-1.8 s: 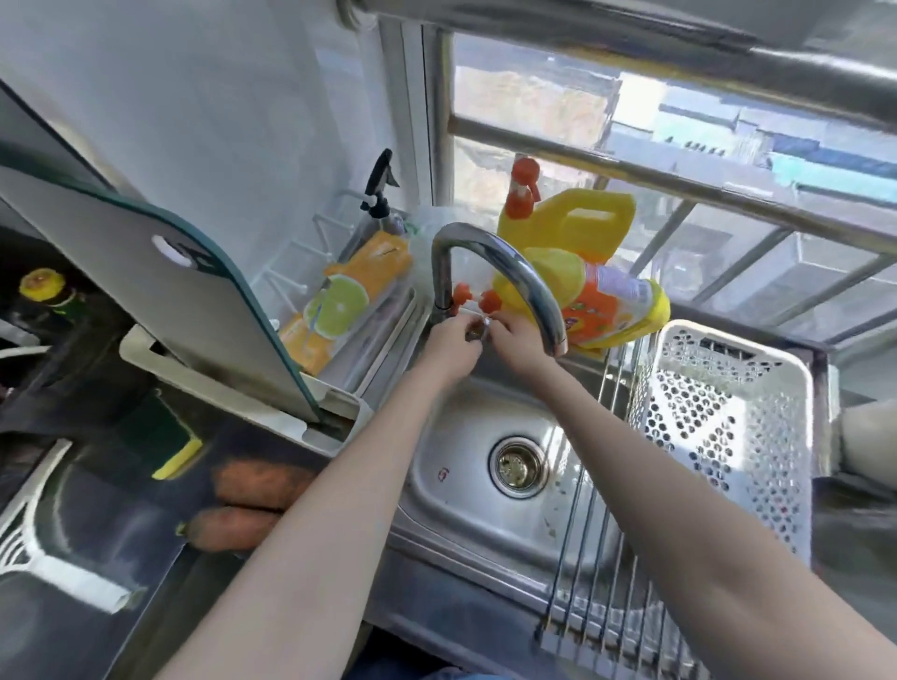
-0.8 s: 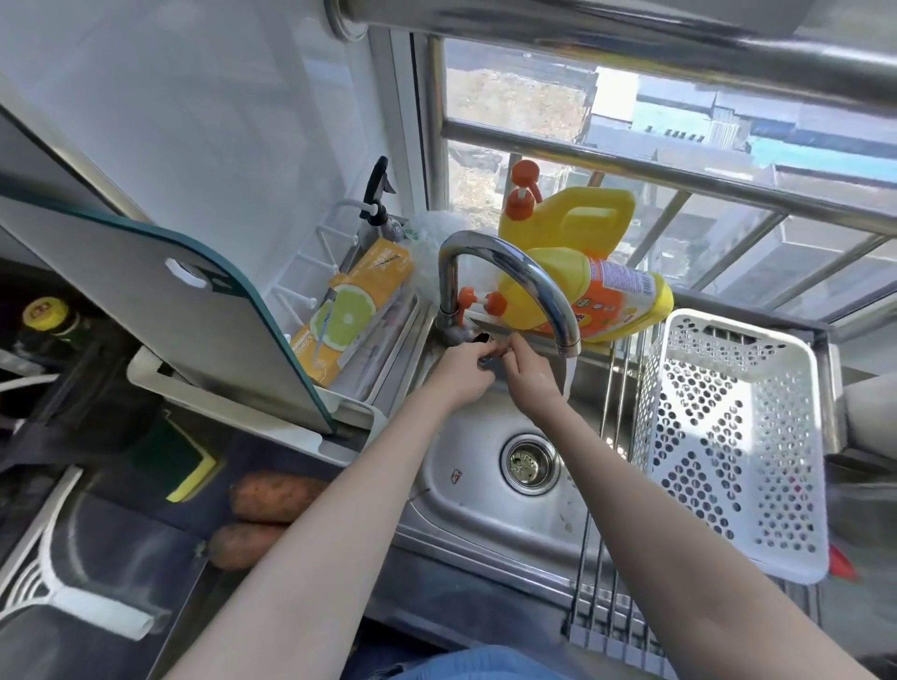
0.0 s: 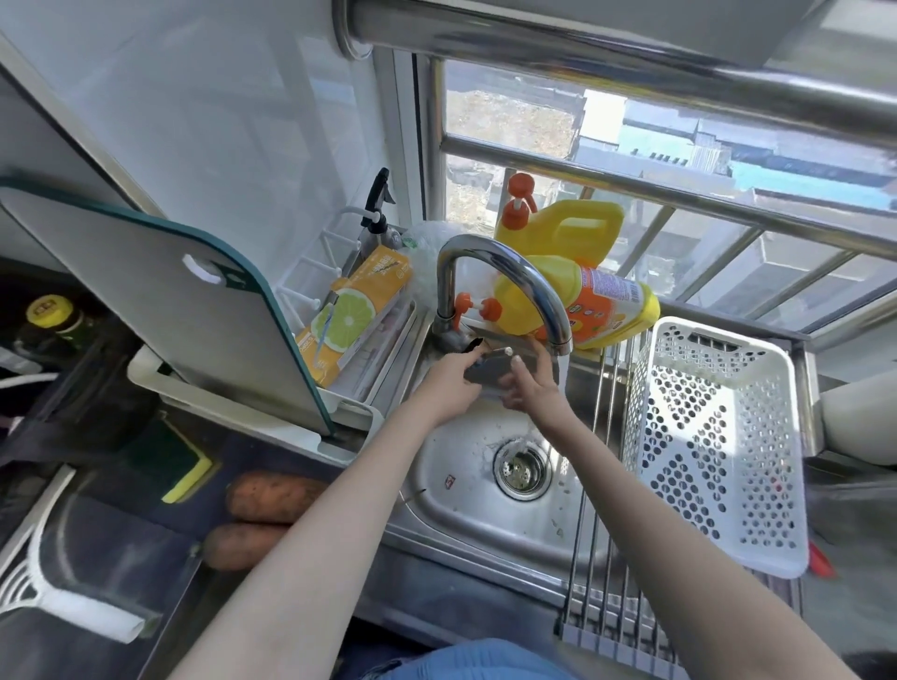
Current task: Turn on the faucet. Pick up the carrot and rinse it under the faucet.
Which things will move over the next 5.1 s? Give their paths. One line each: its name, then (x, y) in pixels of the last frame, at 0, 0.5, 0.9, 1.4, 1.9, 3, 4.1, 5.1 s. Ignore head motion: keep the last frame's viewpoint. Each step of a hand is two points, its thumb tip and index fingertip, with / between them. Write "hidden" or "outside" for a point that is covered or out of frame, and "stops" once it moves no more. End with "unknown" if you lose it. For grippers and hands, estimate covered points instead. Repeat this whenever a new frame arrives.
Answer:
carrot with thin root tail: (278, 498) (278, 498) (291, 499) (291, 503) (419, 534) (541, 447) (538, 478) (538, 478)
carrot with green stem stub: (247, 545) (247, 545) (247, 545) (247, 545) (247, 545) (247, 545) (247, 545) (455, 509)
left hand: (477, 383)/(485, 344) (356, 463)/(369, 455) (237, 524)/(253, 505) (230, 530)/(242, 507) (273, 551)/(271, 535) (297, 530)/(298, 513) (252, 529)/(253, 518) (254, 532)/(257, 518)
right hand: (514, 356)/(518, 343) (376, 499)/(376, 481) (302, 512)/(311, 475) (298, 517)/(314, 478) (434, 565)/(442, 514) (521, 450)/(548, 461) (340, 529)/(346, 505) (462, 541)/(478, 508)

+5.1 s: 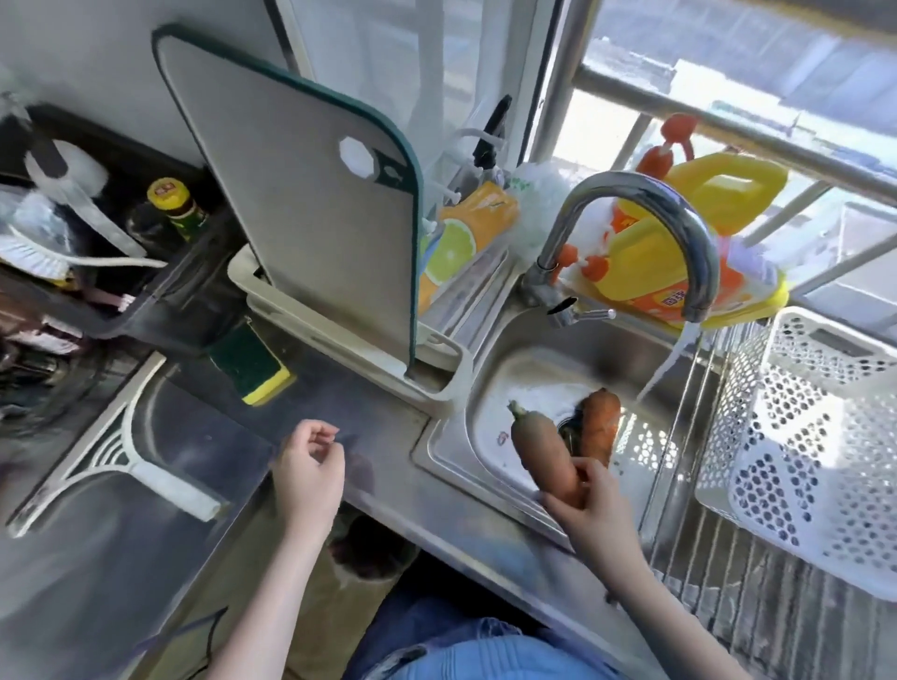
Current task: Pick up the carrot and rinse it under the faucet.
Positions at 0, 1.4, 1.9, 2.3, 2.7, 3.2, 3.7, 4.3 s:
carrot with green stem stub: (549, 461) (620, 418) (622, 396) (619, 401) (608, 386) (597, 377) (610, 377) (605, 383)
left hand: (332, 445)/(336, 433) (620, 347)/(622, 362) (619, 340)/(625, 356) (603, 335)/(601, 350) (610, 343)/(598, 348) (596, 341)/(590, 345) (600, 343)/(593, 349) (594, 348)/(586, 358)
right hand: (535, 495)/(556, 467) (637, 381)/(606, 405) (632, 360)/(619, 382) (638, 362)/(613, 380) (622, 355)/(607, 363) (613, 357)/(608, 361) (602, 368)/(611, 364) (609, 362)/(605, 370)

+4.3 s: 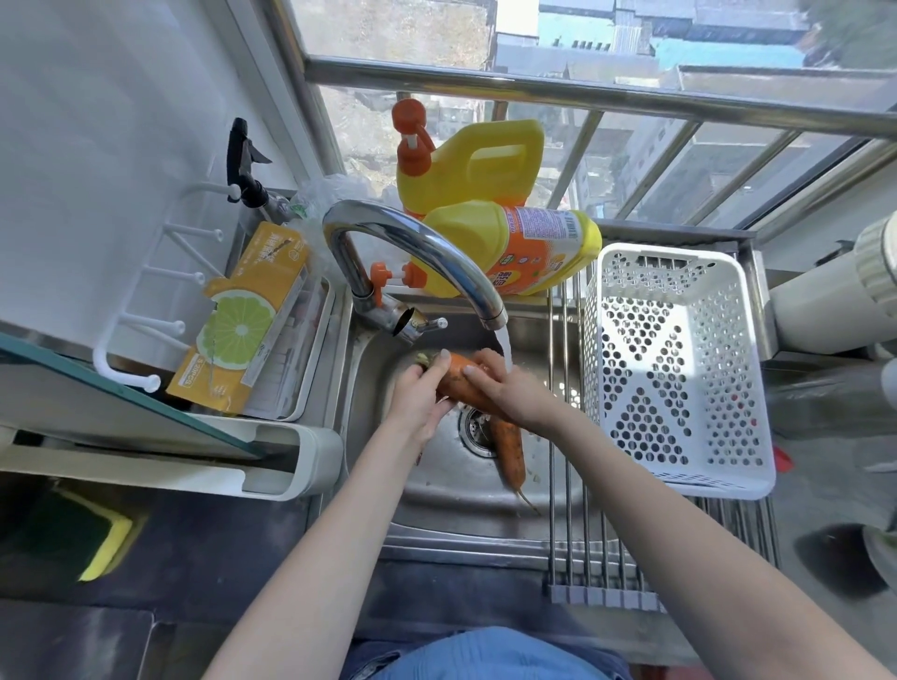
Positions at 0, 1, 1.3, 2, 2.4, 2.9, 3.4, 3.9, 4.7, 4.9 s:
carrot with green stem stub: (472, 384) (471, 392) (465, 414) (479, 407) (471, 419) (479, 405) (488, 420) (490, 397) (479, 413) (480, 384)
left hand: (447, 356)/(448, 364) (436, 398)/(439, 401) (467, 396)/(478, 426) (499, 430)/(492, 417) (494, 419)/(503, 436) (504, 422)/(497, 403) (517, 431)/(515, 422) (508, 383)/(506, 393) (514, 408)/(510, 400) (494, 357)/(489, 356)
right hand: (463, 368)/(467, 371) (501, 329)/(495, 345) (473, 328)/(474, 347) (474, 335)/(489, 341) (497, 319)/(496, 342) (494, 341)/(488, 345) (474, 331)/(477, 335) (503, 323)/(496, 332) (522, 322)/(492, 323) (498, 362)/(479, 384)

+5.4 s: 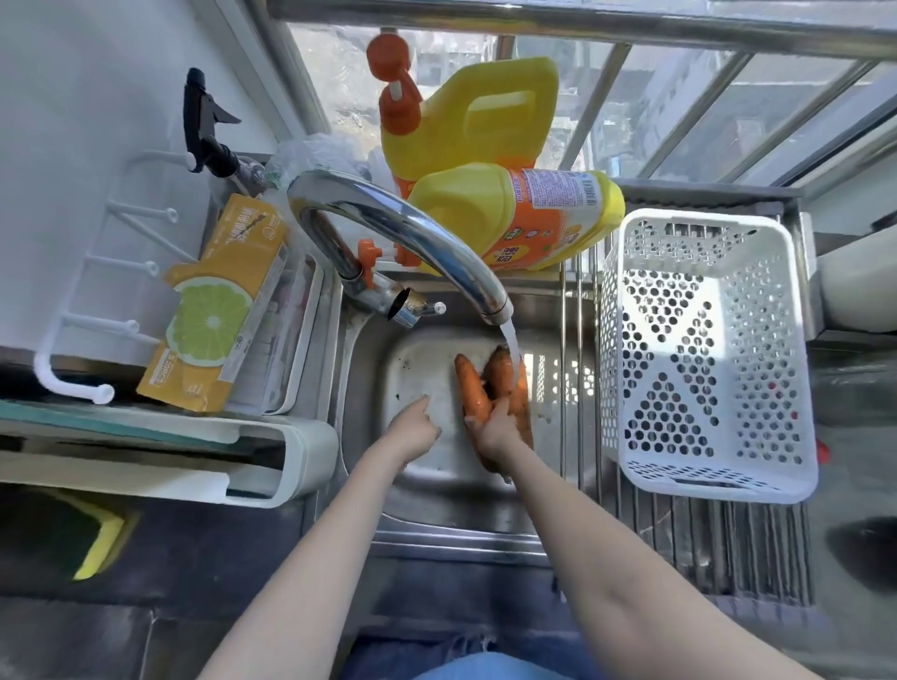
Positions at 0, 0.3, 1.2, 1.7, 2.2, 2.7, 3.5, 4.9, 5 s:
carrot with green stem stub: (476, 404) (466, 404) (494, 376) (503, 376) (512, 366) (508, 373) (491, 363) (487, 388) (490, 390)
left hand: (435, 429)/(421, 392) (435, 423)/(429, 400) (509, 365)/(498, 381) (507, 415)/(505, 372) (505, 363)/(511, 361) (531, 357)/(519, 381) (506, 408)/(492, 399) (497, 341)/(499, 410) (494, 351)/(486, 400)
right hand: (467, 404)/(504, 377) (476, 418)/(484, 401) (489, 370)/(491, 371) (523, 337)/(480, 365) (506, 345)/(490, 353) (491, 345)/(499, 363) (483, 319)/(498, 352) (514, 320)/(507, 334) (526, 324)/(525, 336)

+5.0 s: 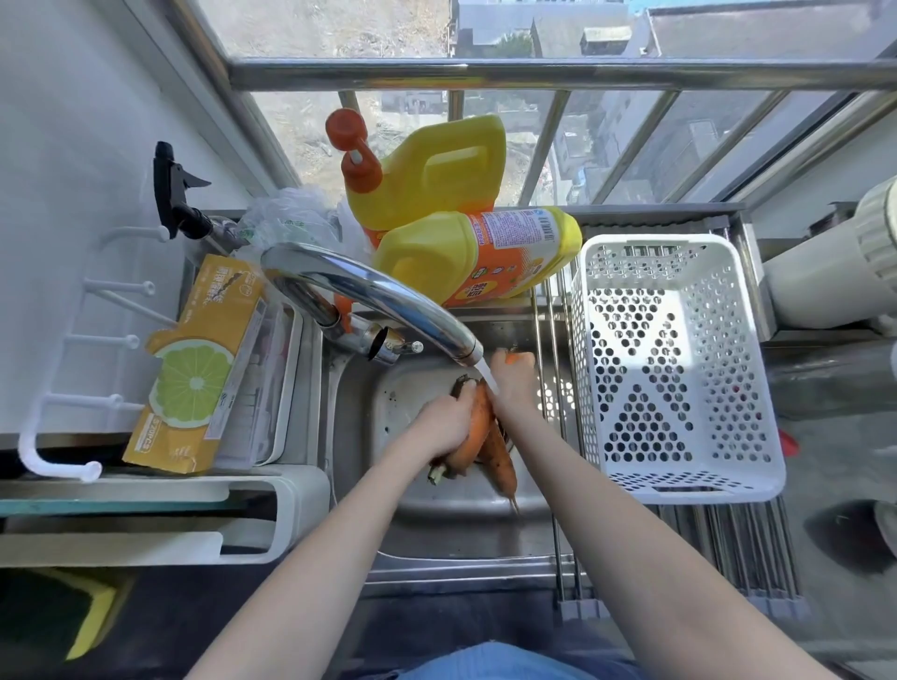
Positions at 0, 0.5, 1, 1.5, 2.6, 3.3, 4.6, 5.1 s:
carrot with green stem stub: (475, 418) (475, 426) (481, 411) (460, 442) (464, 426) (445, 449) (462, 455) (487, 441)
left hand: (474, 380)/(472, 427) (488, 367)/(512, 421) (483, 359)/(488, 389) (501, 406)/(491, 437) (487, 425)/(477, 427) (478, 465)/(473, 455) (499, 458)/(493, 446) (508, 414)/(510, 418)
right hand: (504, 350)/(503, 361) (486, 324)/(475, 344) (527, 338)/(500, 351) (476, 340)/(483, 355) (490, 344)/(475, 357) (467, 334)/(429, 364) (470, 312)/(492, 358) (481, 337)/(465, 350)

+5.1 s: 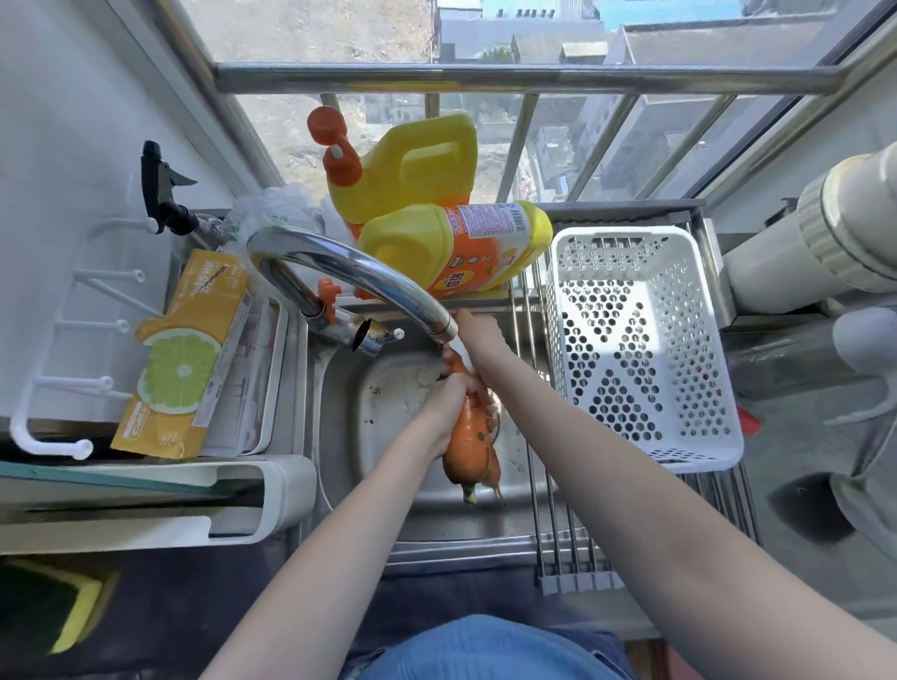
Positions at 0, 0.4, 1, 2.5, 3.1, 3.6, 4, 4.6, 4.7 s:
carrot with green stem stub: (468, 423) (465, 418) (469, 394) (451, 402) (441, 406) (457, 399) (460, 388) (464, 376) (460, 376)
left hand: (487, 397)/(489, 400) (477, 374)/(477, 392) (460, 319)/(473, 350) (439, 359)/(468, 375) (434, 374)/(475, 407) (451, 368)/(470, 401) (459, 355)/(484, 381) (431, 363)/(435, 366) (456, 401)/(453, 351)
right hand: (461, 326)/(445, 338) (453, 308)/(436, 343) (490, 352)/(462, 394) (445, 350)/(458, 365) (407, 332)/(417, 344) (458, 314)/(455, 328) (428, 332)/(429, 369) (459, 354)/(438, 375) (451, 356)/(431, 376)

